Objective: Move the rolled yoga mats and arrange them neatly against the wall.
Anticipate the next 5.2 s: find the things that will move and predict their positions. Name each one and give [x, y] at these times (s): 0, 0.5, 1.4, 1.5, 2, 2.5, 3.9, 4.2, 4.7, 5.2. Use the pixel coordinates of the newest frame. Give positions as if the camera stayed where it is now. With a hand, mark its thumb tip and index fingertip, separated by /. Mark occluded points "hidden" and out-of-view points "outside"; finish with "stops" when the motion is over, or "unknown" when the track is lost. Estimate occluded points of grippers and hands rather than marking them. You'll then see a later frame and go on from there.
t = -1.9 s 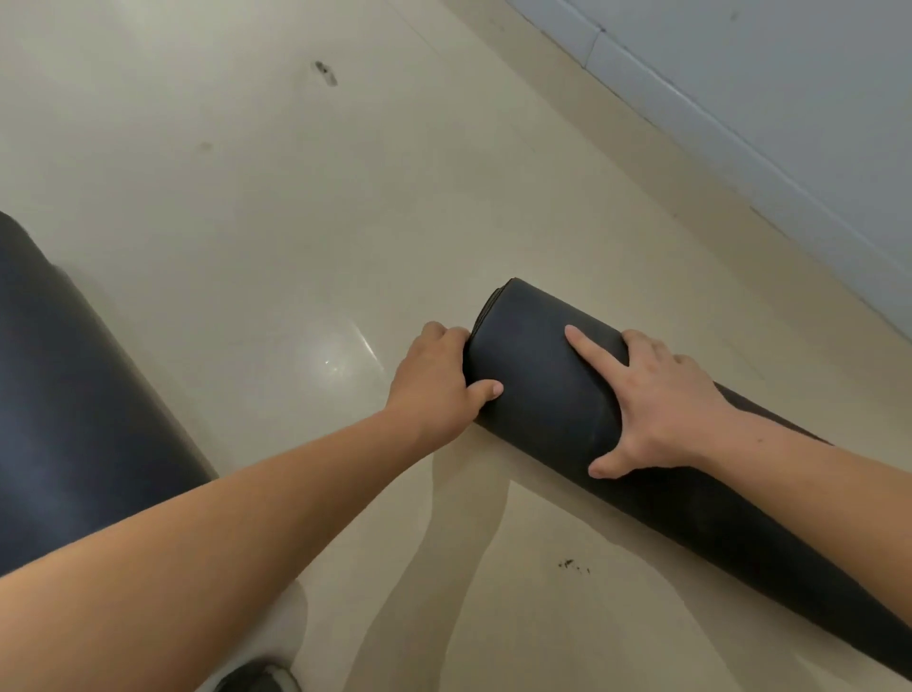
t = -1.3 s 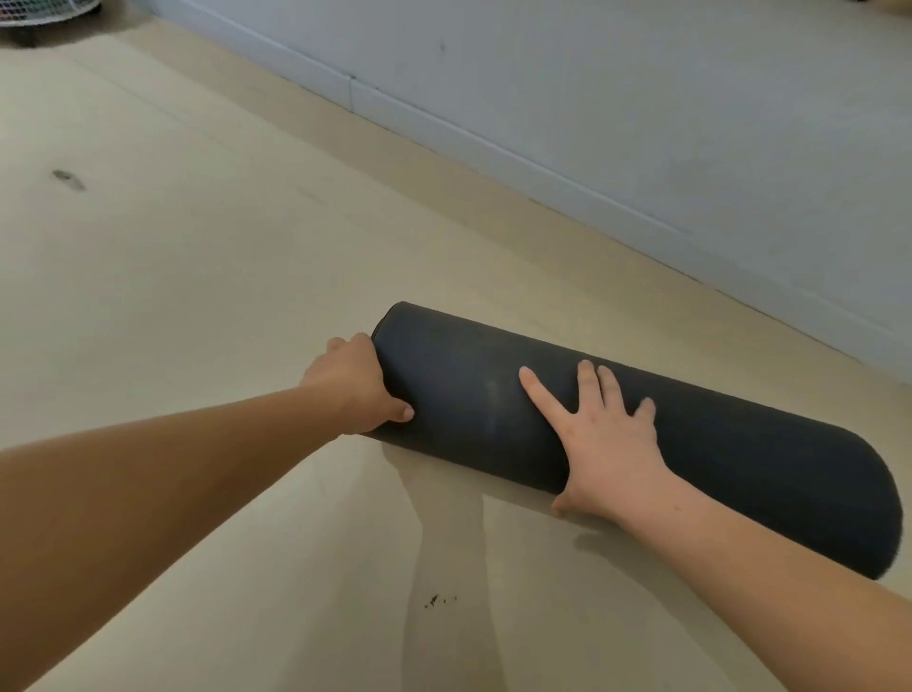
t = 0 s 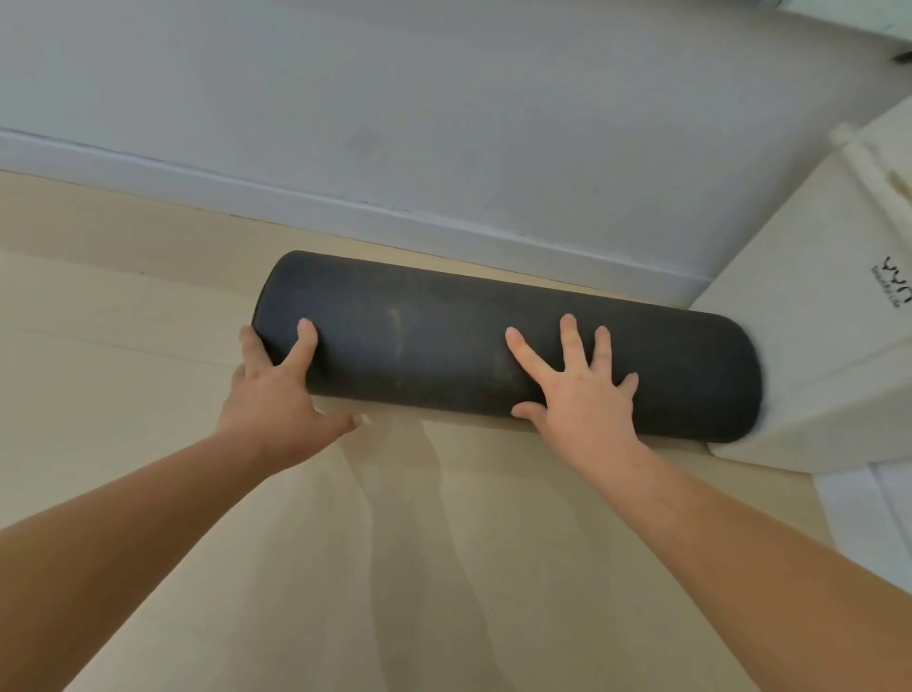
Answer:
rolled black yoga mat: [506, 347] [524, 336] [530, 316] [532, 317] [536, 318] [533, 289] hidden hidden hidden hidden
left hand: [358, 413]/[308, 317] [366, 361]/[325, 288] [387, 341]/[345, 290] [391, 340]/[358, 272] [418, 375]/[370, 318] [391, 350]/[348, 297] outside unknown
right hand: [514, 400]/[516, 323] [520, 375]/[541, 307] [531, 331]/[552, 287] [551, 327]/[583, 284] [523, 370]/[565, 326] [528, 312]/[572, 274] outside unknown

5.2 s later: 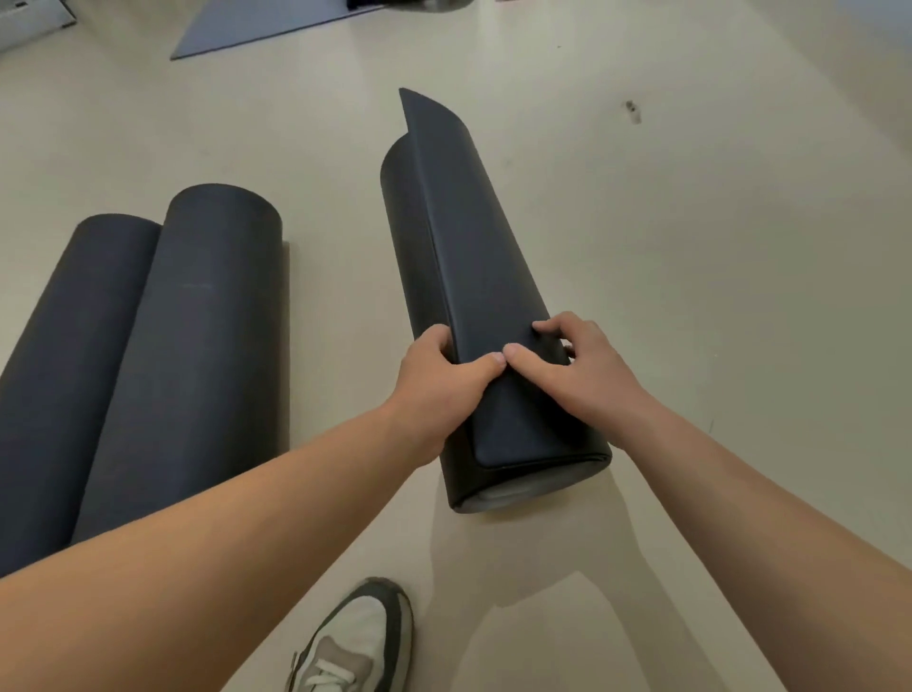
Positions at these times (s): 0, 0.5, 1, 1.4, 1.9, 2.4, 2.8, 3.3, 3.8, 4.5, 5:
rolled black yoga mat: [477, 293] [646, 316] [756, 380] [715, 435] [683, 448] [904, 520] outside outside outside hidden hidden
left hand: [501, 353]/[480, 342] [586, 428]/[596, 401] [563, 457]/[563, 413] [482, 460]/[477, 438] [459, 442]/[422, 343] [620, 411]/[595, 314] [737, 414]/[687, 343] [637, 494]/[627, 423] [777, 471]/[748, 399] outside outside
right hand: [505, 347]/[528, 326] [616, 424]/[629, 264] [597, 464]/[600, 333] [574, 499]/[563, 375] [550, 489]/[544, 335] [703, 497]/[764, 372] [802, 607]/[896, 489] [777, 591]/[826, 425] [868, 666]/outside outside outside

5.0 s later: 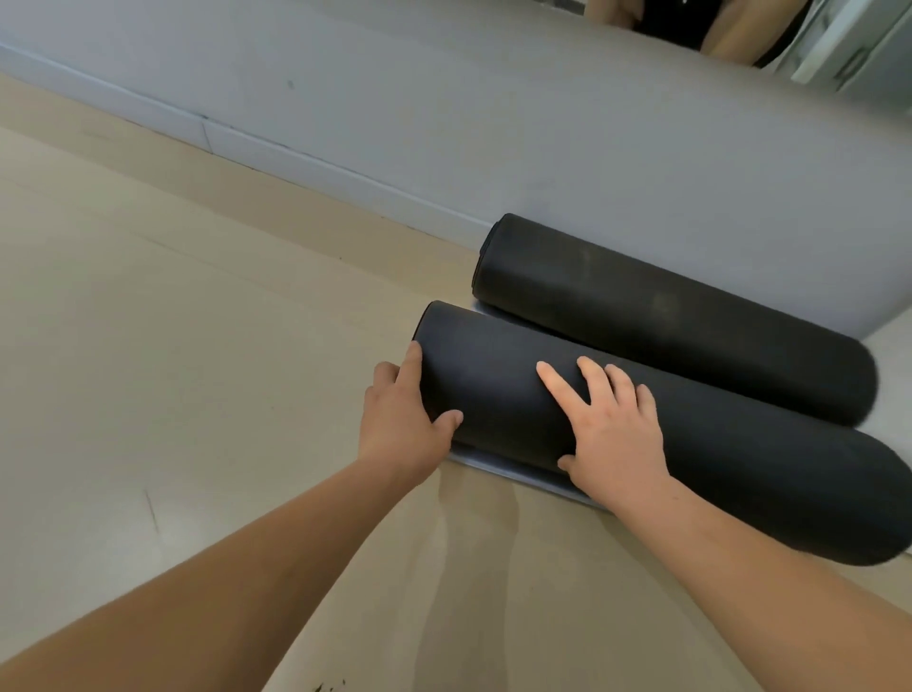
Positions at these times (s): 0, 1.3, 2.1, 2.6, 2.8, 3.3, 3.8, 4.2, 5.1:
rolled black yoga mat: [663, 428] [678, 414] [687, 407] [461, 363] hidden hidden hidden hidden hidden
left hand: [454, 404]/[410, 336] [509, 406]/[456, 325] [469, 396]/[437, 334] [39, 490]/[10, 404] outside unknown
right hand: [553, 451]/[548, 351] [646, 465]/[675, 369] [557, 413]/[578, 346] [196, 416]/[208, 377] outside outside unknown

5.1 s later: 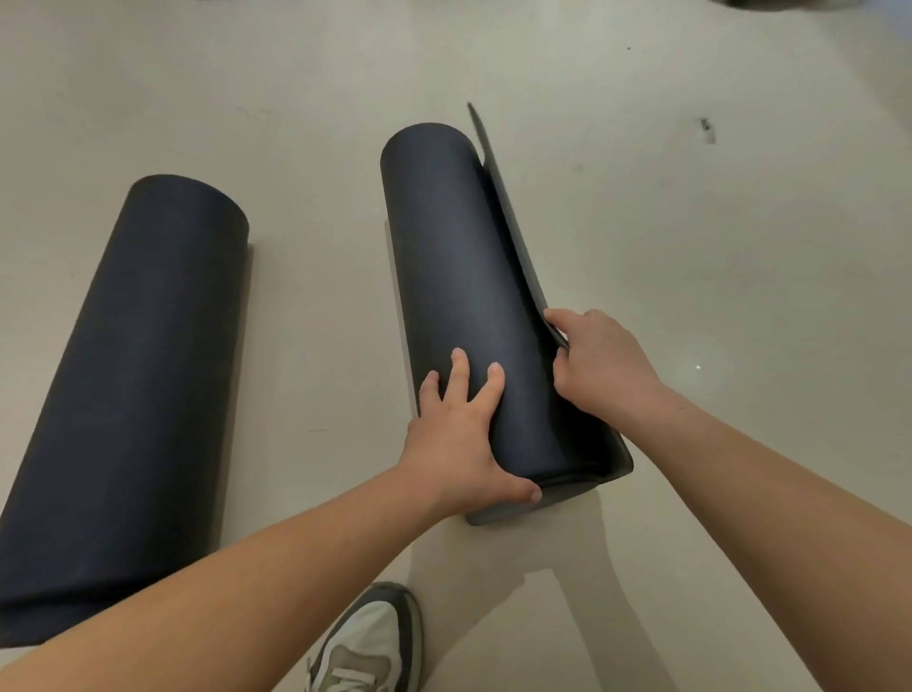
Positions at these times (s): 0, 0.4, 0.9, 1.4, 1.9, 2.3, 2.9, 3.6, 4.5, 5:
rolled black yoga mat: [482, 307] [606, 313] [713, 358] [760, 404] [768, 435] [792, 472] [735, 468] [827, 400] outside outside
left hand: [543, 496]/[498, 360] [589, 499]/[624, 376] [555, 369]/[503, 331] [561, 471]/[541, 410] [561, 491]/[520, 400] [565, 407]/[504, 329] [544, 423]/[525, 386] [625, 359]/[604, 270] [775, 301]/[791, 207] outside/[863, 408]
right hand: [565, 351]/[548, 315] [666, 396]/[674, 354] [601, 450]/[644, 433] [641, 483]/[618, 341] [646, 531]/[641, 387] [645, 524]/[627, 371] [614, 517]/[603, 354] [765, 477]/[765, 307] outside outside

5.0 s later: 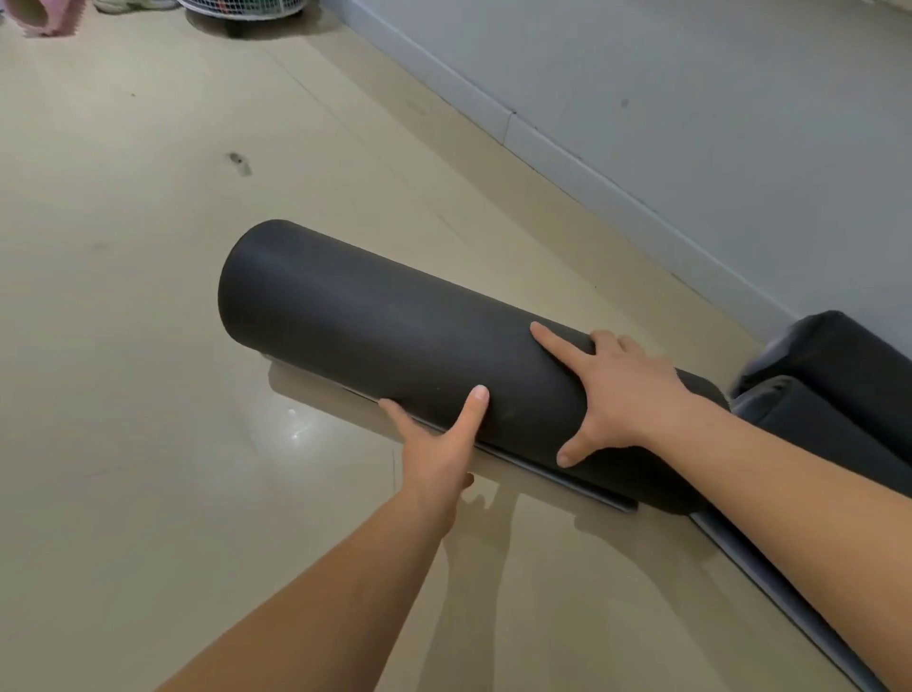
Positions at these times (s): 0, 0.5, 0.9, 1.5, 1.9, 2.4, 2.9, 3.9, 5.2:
rolled black yoga mat: [470, 364] [484, 325] [529, 285] [520, 280] [549, 248] [591, 237] [611, 215] stops
left hand: [481, 388]/[386, 395] [516, 337]/[436, 335] [605, 279]/[518, 280] [672, 329]/[586, 320] [710, 295]/[622, 291] [750, 287]/[653, 285] [596, 339]/[544, 318] outside outside
right hand: [545, 454]/[532, 312] [590, 430]/[600, 301] [631, 361]/[655, 254] [684, 399]/[687, 276] [716, 366]/[717, 256] [753, 347]/[768, 245] [613, 340]/[616, 307] outside outside

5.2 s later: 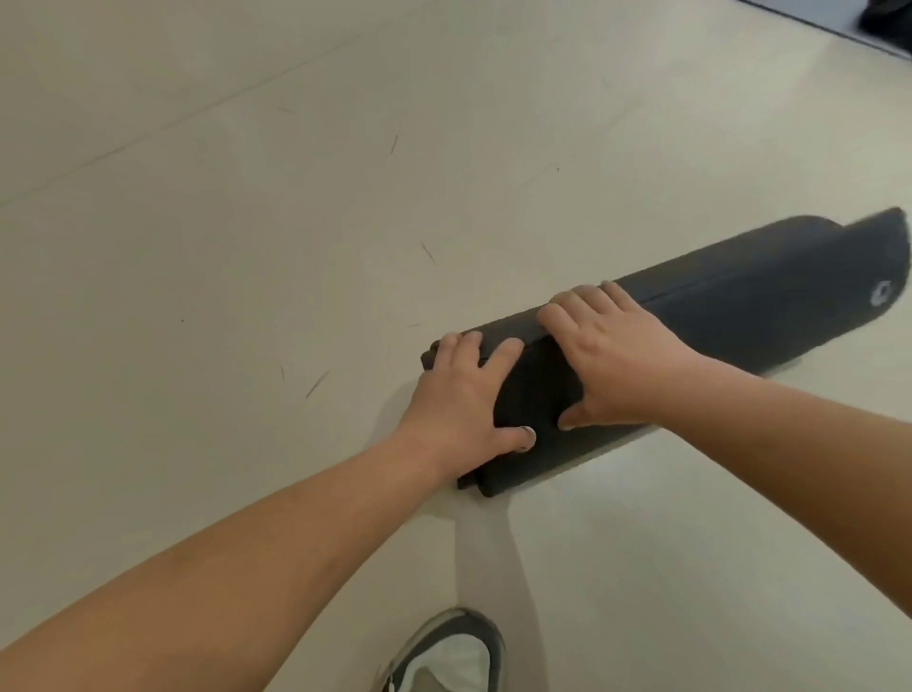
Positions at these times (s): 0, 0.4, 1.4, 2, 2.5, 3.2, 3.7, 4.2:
rolled black yoga mat: [663, 335] [704, 395] [719, 486] [755, 520] outside outside outside outside
left hand: [536, 435]/[516, 345] [523, 429]/[470, 309] [508, 407]/[472, 369] [537, 407]/[525, 377] [740, 417]/[732, 376] outside/[804, 583] outside outside
right hand: [551, 431]/[523, 308] [562, 450]/[554, 305] [584, 530]/[581, 368] [619, 543]/[638, 372] [785, 590]/[884, 453] outside outside outside

